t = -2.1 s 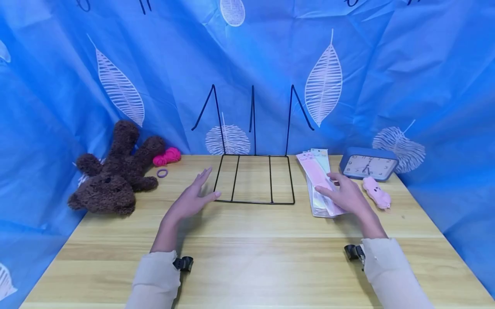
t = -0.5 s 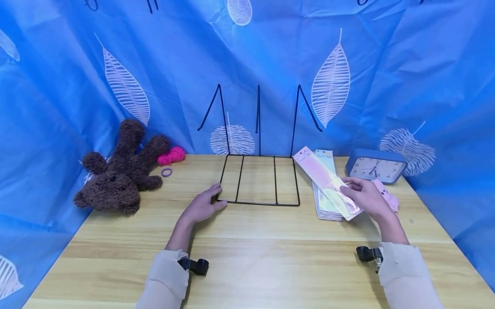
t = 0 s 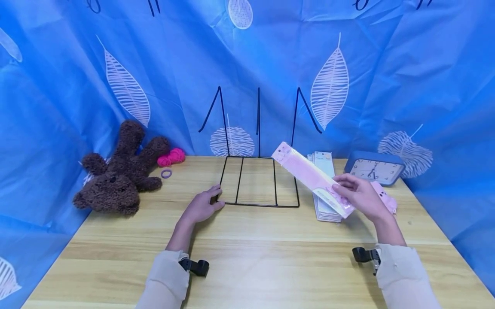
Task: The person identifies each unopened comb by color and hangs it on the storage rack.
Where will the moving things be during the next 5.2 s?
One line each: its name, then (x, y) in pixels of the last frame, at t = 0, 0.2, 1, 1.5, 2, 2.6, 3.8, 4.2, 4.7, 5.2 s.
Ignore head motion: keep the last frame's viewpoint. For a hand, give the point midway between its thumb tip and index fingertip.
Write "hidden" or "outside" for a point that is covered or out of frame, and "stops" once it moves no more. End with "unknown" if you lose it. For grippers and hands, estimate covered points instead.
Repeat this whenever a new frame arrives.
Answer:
packaged pink comb: (312, 179) (307, 176) (290, 166) (282, 159) (284, 158) (276, 154) (267, 147) (264, 142) (262, 136) (263, 134)
right hand: (334, 184) (332, 183) (323, 179) (318, 174) (318, 173) (298, 174) (282, 168) (278, 162) (274, 156) (274, 154)

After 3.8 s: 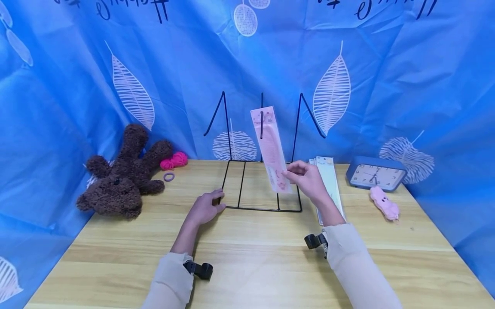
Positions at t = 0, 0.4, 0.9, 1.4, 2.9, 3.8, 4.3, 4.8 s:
packaged pink comb: (271, 150) (269, 145) (267, 139) (268, 137) (262, 134) stops
right hand: (285, 172) (281, 166) (276, 160) (277, 158) (319, 167) (341, 177) (338, 186) (338, 186)

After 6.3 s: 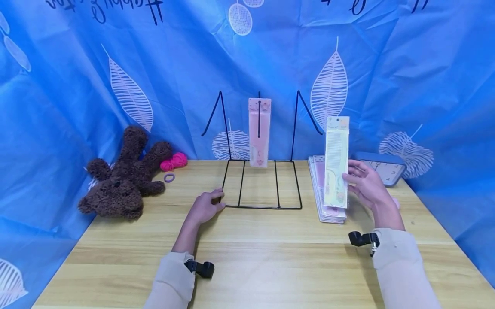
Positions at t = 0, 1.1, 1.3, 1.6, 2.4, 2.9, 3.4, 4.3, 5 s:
packaged pale green comb: (336, 162) (337, 149) (331, 154) (330, 159) (317, 163) (311, 159) (308, 153) (303, 143) (301, 139)
right hand: (346, 167) (340, 168) (336, 172) (335, 176) (326, 179) (320, 172) (316, 164) (311, 152) (310, 147)

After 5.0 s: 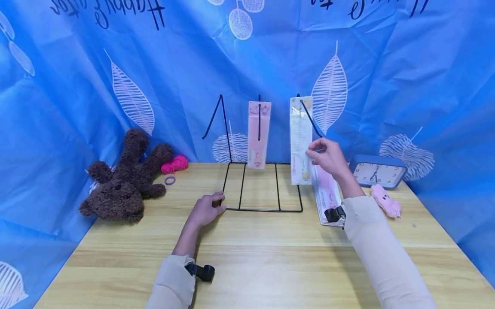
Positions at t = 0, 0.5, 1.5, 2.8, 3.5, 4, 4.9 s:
packaged pink comb: (328, 193) (328, 193) (328, 193) (330, 189) (333, 177) (334, 167) (307, 174)
right hand: (310, 149) (309, 149) (327, 169) (334, 185) (338, 174) (343, 172) (318, 176)

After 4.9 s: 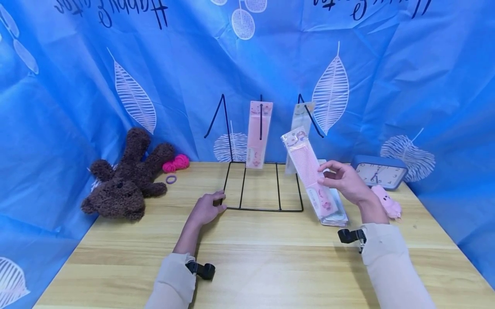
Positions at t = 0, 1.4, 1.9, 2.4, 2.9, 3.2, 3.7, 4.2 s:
packaged pink comb: (309, 173) (289, 168) (289, 167) (289, 165) (286, 160) (282, 157) (277, 153) (272, 150)
right hand: (319, 176) (305, 175) (302, 173) (301, 169) (297, 163) (293, 161) (286, 157) (280, 154)

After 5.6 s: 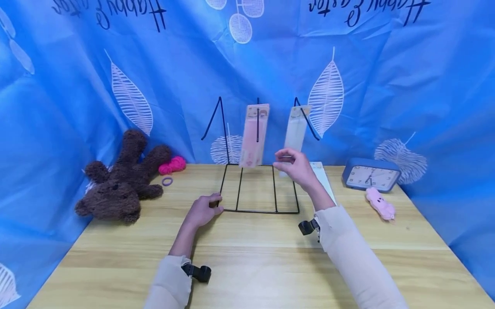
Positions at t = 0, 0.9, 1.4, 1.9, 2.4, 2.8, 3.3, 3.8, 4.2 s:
packaged pale green comb: (323, 182) (329, 192) (330, 192) (320, 192) (311, 194) (310, 192) (316, 190) (324, 189) (331, 180)
right hand: (275, 159) (326, 186) (329, 188) (330, 182) (321, 185) (318, 186) (318, 184) (326, 181) (336, 173)

